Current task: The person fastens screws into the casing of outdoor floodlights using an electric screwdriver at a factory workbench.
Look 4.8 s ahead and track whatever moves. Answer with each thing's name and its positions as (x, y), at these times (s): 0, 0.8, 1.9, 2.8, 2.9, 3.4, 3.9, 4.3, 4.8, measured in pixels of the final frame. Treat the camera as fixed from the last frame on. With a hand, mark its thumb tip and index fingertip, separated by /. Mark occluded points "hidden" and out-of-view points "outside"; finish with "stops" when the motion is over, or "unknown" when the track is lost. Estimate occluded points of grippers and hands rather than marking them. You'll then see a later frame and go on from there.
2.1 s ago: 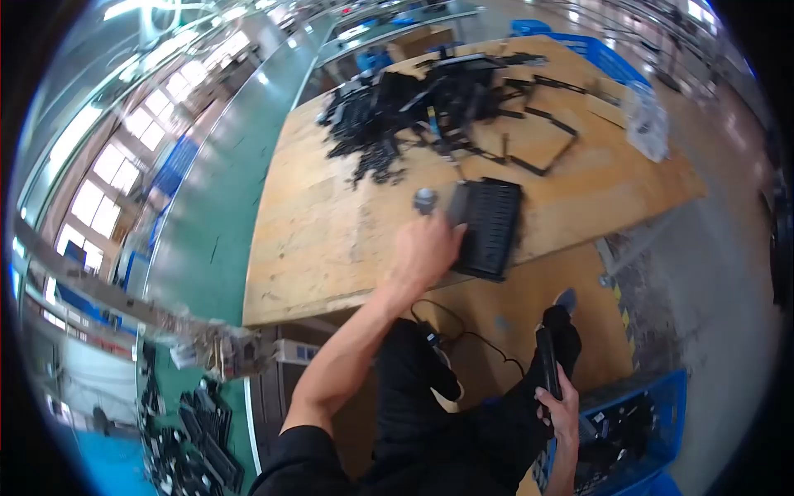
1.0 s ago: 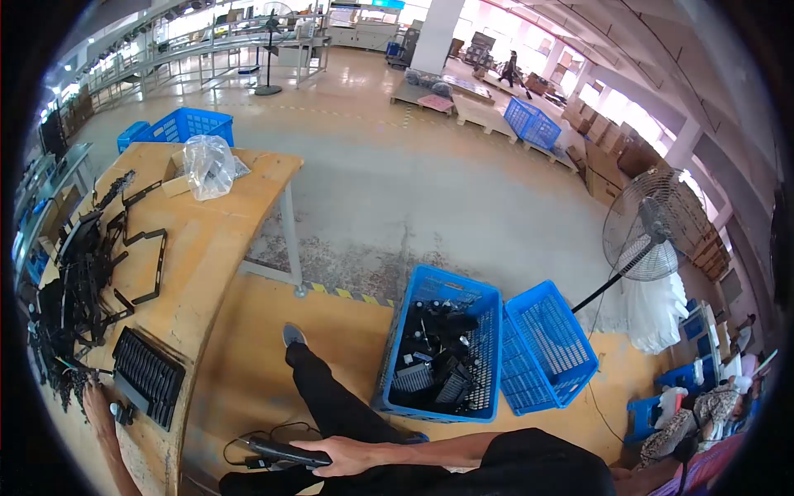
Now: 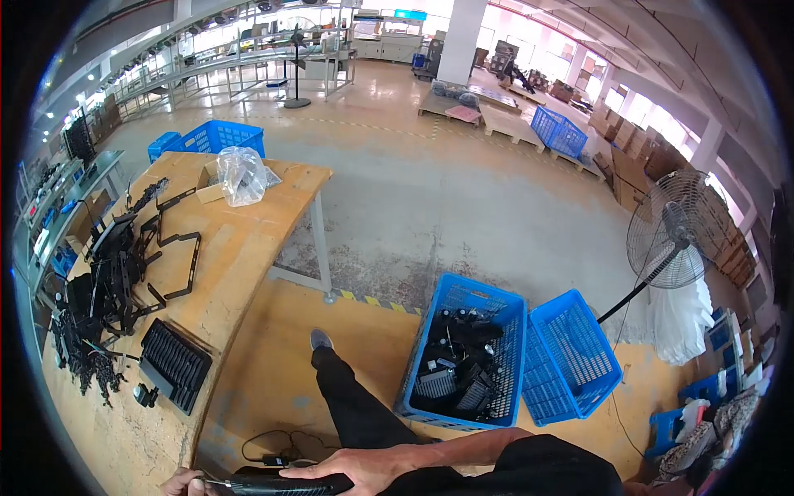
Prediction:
black electric screwdriver: (279, 484) (297, 481) (276, 415) (260, 416) (261, 416) (263, 412) (264, 416) (256, 416) (251, 421)
left hand: (200, 480)/(205, 475) (211, 482)/(220, 480) (154, 412)/(152, 408) (191, 388)/(187, 381) (191, 390)/(188, 381) (163, 331)/(161, 318) (177, 331)/(164, 325) stops
right hand: outside/(285, 473) outside/(303, 470) (301, 443)/(282, 407) (284, 446)/(267, 409) (283, 445)/(267, 409) (284, 441)/(270, 405) (284, 446)/(269, 408) (272, 444)/(263, 409) (275, 435)/(255, 421)

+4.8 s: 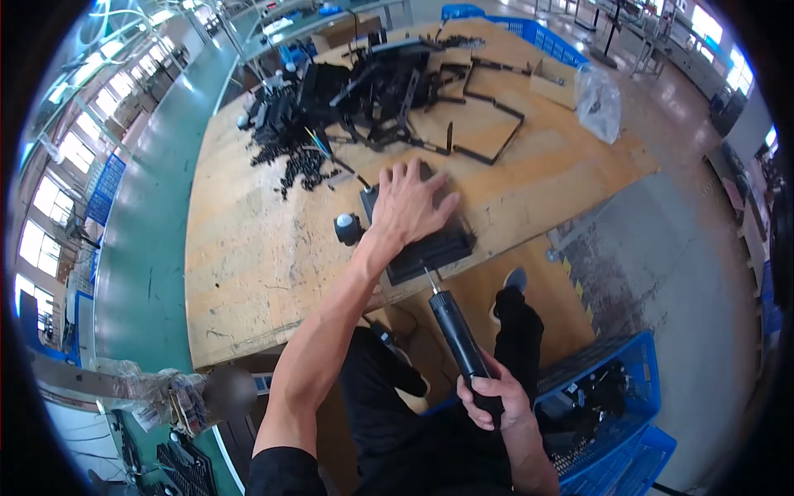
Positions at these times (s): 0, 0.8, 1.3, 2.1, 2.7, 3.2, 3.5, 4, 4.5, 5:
black electric screwdriver: (463, 347) (482, 363) (458, 389) (472, 357) (469, 349) (469, 344) (474, 355) (468, 354) (470, 356) (473, 346)
black floodlight with motion sensor: (419, 226) (348, 421) (163, 492) (171, 474) stops
black floodlight with motion sensor: (387, 68) (387, 68) (387, 68) (387, 68) (408, 50) (456, 127) (441, 229) (439, 218) (435, 228) (435, 228)
black U-shaped metal bracket: (507, 140) (507, 140) (507, 140) (507, 140) (507, 140) (507, 140) (507, 140) (507, 140) (509, 139) (420, 69)
left hand: (456, 199)/(441, 175) (375, 482)/(331, 440) (174, 493)/(155, 483) (267, 243)/(281, 223) (417, 49)/(417, 41) (404, 167)/(437, 138) (372, 245)/(416, 225) (430, 248)/(412, 202) (498, 146)/(486, 133) (445, 82)/(435, 57)
right hand: (480, 385)/(461, 347) (481, 376)/(481, 357) (454, 388)/(460, 395) (470, 369)/(468, 358) (459, 354)/(467, 336) (466, 358)/(467, 343) (469, 368)/(470, 351) (466, 369)/(469, 350) (465, 369)/(466, 358) (470, 360)/(472, 349)

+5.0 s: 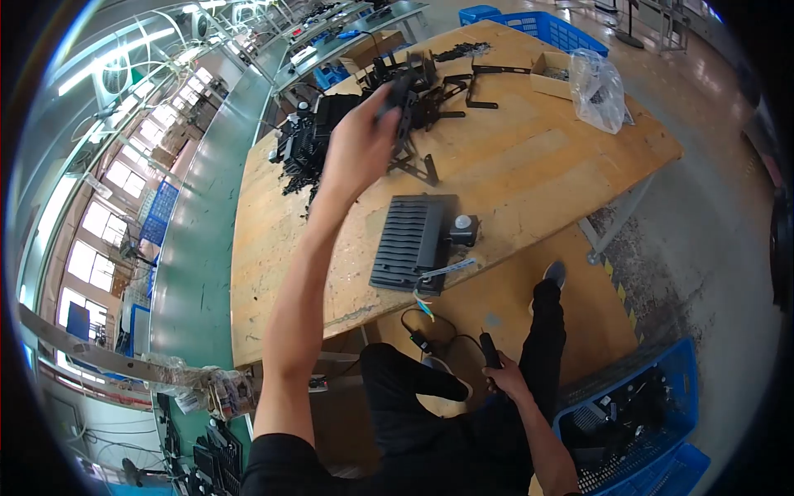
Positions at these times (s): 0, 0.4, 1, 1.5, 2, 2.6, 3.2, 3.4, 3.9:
black electric screwdriver: (490, 356) (499, 351) (471, 232) (499, 303) (436, 389) (420, 425) (423, 401) (445, 391) (458, 352)
black U-shaped metal bracket: (397, 97) (388, 236) hidden hidden hidden hidden hidden hidden hidden
left hand: (393, 115)/(388, 90) (375, 242)/(374, 245) (405, 254)/(387, 231) (342, 214)/(341, 214) (352, 339)/(356, 331) (340, 380)/(342, 378) (331, 357)/(346, 335) (322, 341)/(330, 328) (298, 230)/(302, 223)
right hand: (485, 370)/(490, 358) (492, 373)/(506, 346) (443, 265)/(481, 228) (484, 333)/(509, 295) (435, 434)/(449, 382) (429, 463)/(427, 413) (424, 441)/(429, 390) (441, 434)/(451, 381) (447, 402)/(464, 340)

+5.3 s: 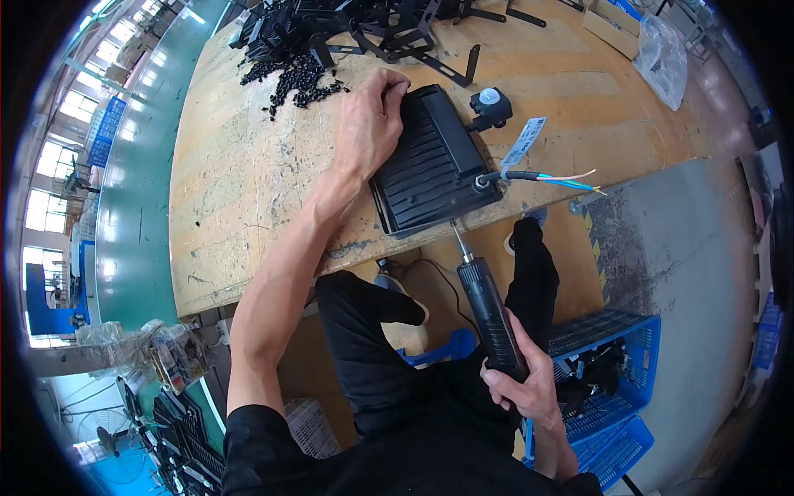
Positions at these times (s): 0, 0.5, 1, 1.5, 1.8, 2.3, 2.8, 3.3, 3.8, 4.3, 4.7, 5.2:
black electric screwdriver: (491, 317) (481, 312) (479, 309) (491, 317) (489, 309) (497, 307) (518, 306) (565, 298) (540, 243) (540, 227) stops
black floodlight with motion sensor: (432, 161) (432, 161) (432, 161) (432, 161) (430, 159) (430, 165) (431, 166) (433, 184) (427, 164) stops
black U-shaped metal bracket: (375, 196) (336, 159) (361, 203) (359, 174) (376, 186) (409, 185) (445, 185) (482, 186) (491, 160) stops
left hand: (400, 85)/(398, 83) (419, 204)/(422, 196) (356, 160)/(360, 136) (351, 92)/(356, 86) (416, 99)/(409, 74) (439, 129)/(448, 104) (435, 135)/(440, 102) (389, 172)/(360, 168) (278, 123)/(274, 98) (232, 82)/(237, 70) (271, 72)/(266, 61) (251, 132)/(262, 113)
right hand: (486, 376)/(503, 313) (473, 375)/(491, 308) (471, 371)/(492, 303) (473, 373)/(498, 314) (476, 364)/(502, 304) (499, 367)/(500, 306) (551, 352)/(510, 305) (556, 346)/(577, 295) (521, 288)/(552, 246) (517, 270)/(546, 238) (507, 267)/(524, 251) (514, 270)/(523, 262)

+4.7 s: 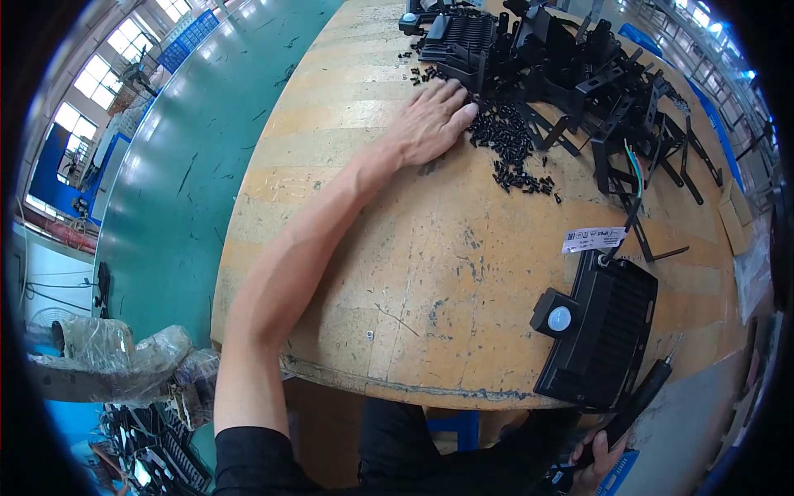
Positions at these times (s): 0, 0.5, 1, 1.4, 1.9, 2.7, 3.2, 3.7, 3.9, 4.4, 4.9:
black electric screwdriver: (634, 407) (632, 406) (633, 405) (634, 403) (628, 432) (525, 491) outside outside outside (533, 471) (543, 477)
left hand: (474, 107)/(455, 80) (440, 189)/(449, 160) (422, 160)/(434, 153) (443, 148)/(441, 141) (449, 244)/(452, 235) (408, 208)/(426, 193) (486, 462)/(488, 461) (502, 474)/(488, 472) (499, 461)/(487, 458) (455, 261)/(466, 245) (548, 365)/(564, 357)
right hand: (605, 432)/(612, 414) (606, 433)/(608, 423) (605, 434)/(610, 418) (606, 435)/(610, 417) (603, 459)/(614, 435) outside/(540, 485) outside outside outside/(524, 493) outside/(541, 466) outside/(549, 471)

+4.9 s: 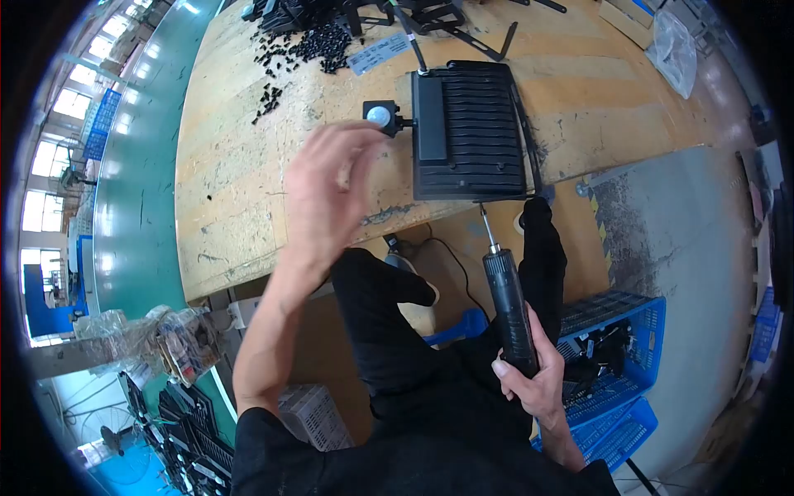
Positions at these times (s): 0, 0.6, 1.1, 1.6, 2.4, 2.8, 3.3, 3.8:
black electric screwdriver: (510, 312) (519, 295) (542, 284) (537, 281) (538, 289) (538, 285) (560, 315) (534, 295)
black floodlight with motion sensor: (469, 133) (469, 133) (469, 133) (488, 129) (486, 135) (485, 132) (481, 131) (489, 299)
black U-shaped metal bracket: (528, 140) (528, 140) (528, 140) (550, 127) (546, 133) (546, 133) (549, 139) (552, 348)
left hand: (373, 149)/(380, 134) (473, 167)/(482, 156) (511, 180)/(524, 167) (544, 84)/(523, 62) (523, 82)/(504, 69) (524, 81)/(504, 67) (546, 99)/(525, 67) (480, 422)/(473, 389)
right hand: (496, 366)/(518, 307) (509, 354)/(523, 290) (535, 339)/(547, 278) (531, 331)/(547, 272) (529, 344)/(544, 286) (534, 333)/(539, 277) (561, 365)/(550, 319) (527, 306)/(527, 298)

